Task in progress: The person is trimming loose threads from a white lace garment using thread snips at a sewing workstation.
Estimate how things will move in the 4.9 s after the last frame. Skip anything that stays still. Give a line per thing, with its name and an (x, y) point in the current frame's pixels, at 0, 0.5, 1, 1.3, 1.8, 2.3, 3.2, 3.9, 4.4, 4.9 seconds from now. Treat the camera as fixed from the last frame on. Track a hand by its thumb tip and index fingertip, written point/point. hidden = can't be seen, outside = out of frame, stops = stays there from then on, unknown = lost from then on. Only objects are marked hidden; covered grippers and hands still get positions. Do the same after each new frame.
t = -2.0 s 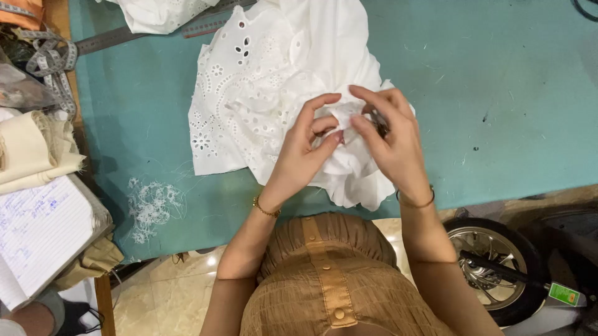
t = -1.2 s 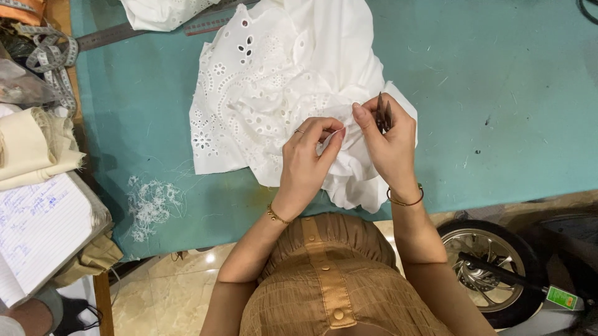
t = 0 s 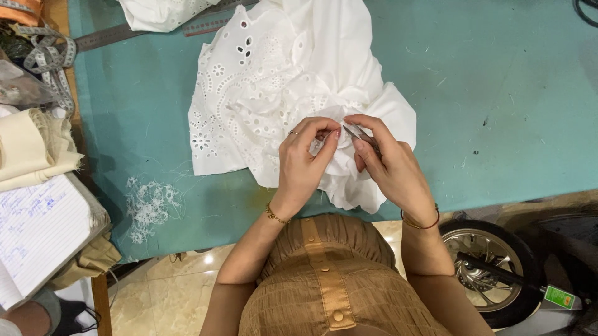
metal thread snips: (363, 137) (364, 138) (365, 136) (362, 137) (357, 133) (382, 147) (368, 145) (364, 142) stops
right hand: (355, 143)/(348, 119) (353, 141)/(350, 123) (353, 138)/(351, 134) (349, 141)/(360, 129) (353, 140)/(358, 130) (352, 136)/(359, 124) (350, 131)/(358, 128) (360, 148)/(362, 139) stops

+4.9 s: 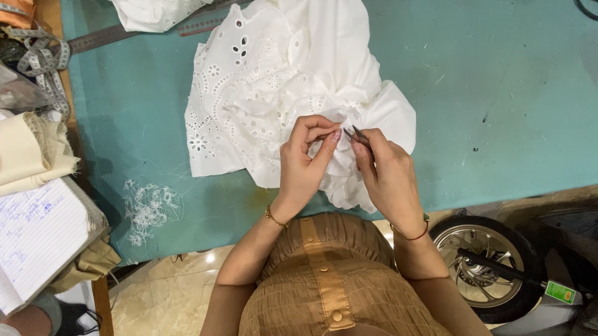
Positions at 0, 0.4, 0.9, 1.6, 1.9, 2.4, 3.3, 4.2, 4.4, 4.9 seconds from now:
metal thread snips: (360, 138) (358, 137) (356, 137) (358, 141) (366, 146) (371, 147) (386, 122) (403, 118) (470, 103) (438, 113)
white eyelet lace band: (253, 108) (253, 109) (253, 108) (254, 108) (255, 108) (254, 109) (260, 113) (277, 117) (274, 117) (272, 117)
plain white fabric piece: (341, 62) (340, 62) (341, 62) (341, 61) (343, 62) (341, 63) (343, 62) (348, 100) (362, 125) (361, 137)
left hand: (335, 134)/(330, 124) (336, 135)/(331, 124) (334, 133)/(328, 123) (334, 138)/(330, 128) (336, 139)/(331, 129) (338, 140)/(333, 131) (363, 168)/(362, 154) (265, 95)/(266, 87) (248, 89)/(248, 93) (261, 96)/(234, 69)
right hand: (355, 144)/(359, 137) (354, 144)/(357, 135) (353, 143)/(355, 133) (350, 143)/(353, 136) (349, 141)/(353, 137) (349, 140)/(350, 143) (367, 109)/(369, 109) (387, 116)/(396, 100) (452, 91)/(458, 95) (427, 97)/(430, 80)

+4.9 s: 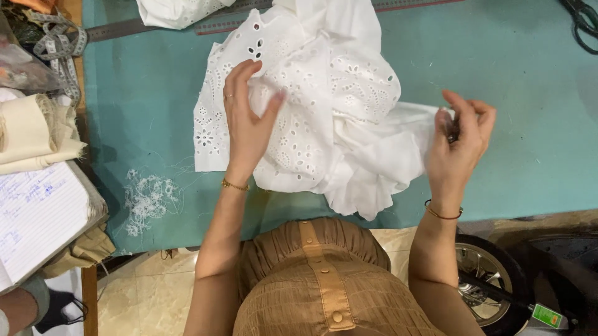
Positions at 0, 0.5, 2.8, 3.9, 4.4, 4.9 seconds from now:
metal thread snips: (452, 129) (413, 141) (525, 165) (346, 189) (331, 156) (367, 126)
white eyelet lace band: (290, 117) (295, 114) (411, 117) (386, 139) (386, 130) (390, 111)
plain white fabric piece: (374, 145) (369, 148) (271, 2) (254, 20) (276, 6) outside
left hand: (281, 94)/(259, 65) (292, 144)/(282, 134) outside (272, 43)/(261, 34) outside outside
right hand: (442, 113)/(447, 97) (398, 136)/(390, 122) (560, 138)/(561, 124) (335, 198)/(331, 191) (319, 164)/(322, 139) (352, 123)/(357, 120)

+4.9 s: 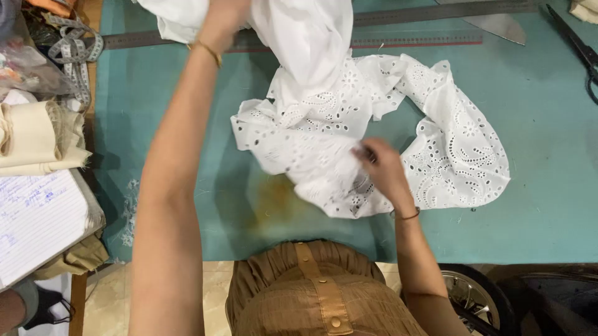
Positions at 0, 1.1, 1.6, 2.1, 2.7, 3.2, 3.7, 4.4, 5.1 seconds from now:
metal thread snips: (368, 157) (368, 185) (485, 172) (407, 115) (295, 32) hidden hidden (413, 88) (296, 192)
white eyelet lace band: (392, 149) (348, 173) (383, 216) (377, 165) (364, 58) stops
plain white fabric piece: (299, 33) (280, 67) (280, 67) (280, 67) (280, 67) outside (385, 5) (473, 46) (473, 46)
white lace-trimmed camisole: (178, 21) (178, 21) (178, 21) (178, 21) (178, 21) (178, 21) (219, 19) (266, 74) (268, 103)
left hand: outside (347, 201)/(358, 186) (318, 212)/(294, 165) (309, 184)/(310, 176) (267, 131)/(262, 118) (255, 124)/(249, 113) (231, 47)/(207, 5) (295, 155)/(298, 146) (286, 153)/(273, 135)
right hand: (354, 153)/(359, 150) (358, 188)/(361, 143) (443, 197)/(433, 162) unknown

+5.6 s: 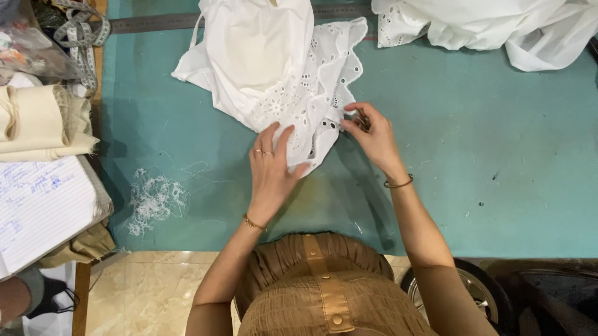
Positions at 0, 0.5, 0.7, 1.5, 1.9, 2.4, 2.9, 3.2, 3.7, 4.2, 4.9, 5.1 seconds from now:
metal thread snips: (361, 120) (329, 99) (318, 87) (474, 46) (382, 92) (325, 207) (322, 118) (322, 100) (369, 93) (428, 85) (372, 136) (376, 146)
white lace-trimmed camisole: (276, 75) (263, 85) (254, 79) (327, 87) (318, 98) (318, 100) (296, 119) (298, 110) (336, 94) (344, 108) (314, 88) (297, 73)
left hand: (303, 169)/(290, 129) (225, 101)/(240, 90) (191, 92)/(218, 79) (265, 113)/(270, 100) (263, 99)/(285, 89) (239, 70)/(264, 49) (231, 109)/(247, 97) (267, 138)/(259, 126) (273, 115)/(292, 116) (288, 119)/(298, 116) (266, 82)/(284, 66) (301, 88)/(293, 57)
right hand: (343, 124)/(346, 112) (318, 98)/(317, 89) (312, 85)/(304, 66) (476, 7)/outside (360, 99)/(355, 70) (318, 216)/(304, 206) (303, 122)/(312, 95) (322, 102)/(323, 85) (425, 62)/(420, 65) (414, 72)/(433, 54) (345, 143)/(348, 115) (351, 151)/(350, 132)

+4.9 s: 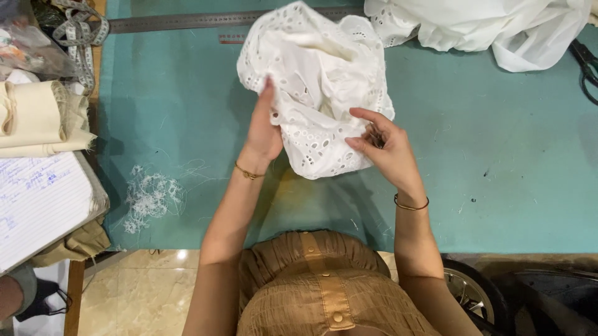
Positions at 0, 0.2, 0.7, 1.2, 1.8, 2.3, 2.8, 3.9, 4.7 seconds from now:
metal thread snips: (375, 136) (378, 147) (391, 156) (396, 152) (408, 154) (405, 156) (387, 158) (360, 157) (352, 150)
white lace-trimmed camisole: (318, 89) (301, 74) (286, 84) (288, 85) (298, 83) (311, 72) (293, 78) (282, 82) (276, 81)
left hand: (269, 84)/(286, 68) (305, 89)/(296, 58) (330, 60)/(324, 49) (262, 80)/(243, 56) (244, 38)/(240, 40) (348, 35)/(339, 19) (352, 146)/(354, 139) (325, 138)/(331, 129) (294, 132)/(303, 123)
right hand: (348, 143)/(350, 115) (354, 152)/(352, 133) (381, 141)/(377, 138) (386, 137)/(383, 135) (404, 136)/(400, 136) (398, 137)/(392, 137) (378, 139)/(370, 139) (335, 154)/(347, 145) (334, 143)/(334, 125)

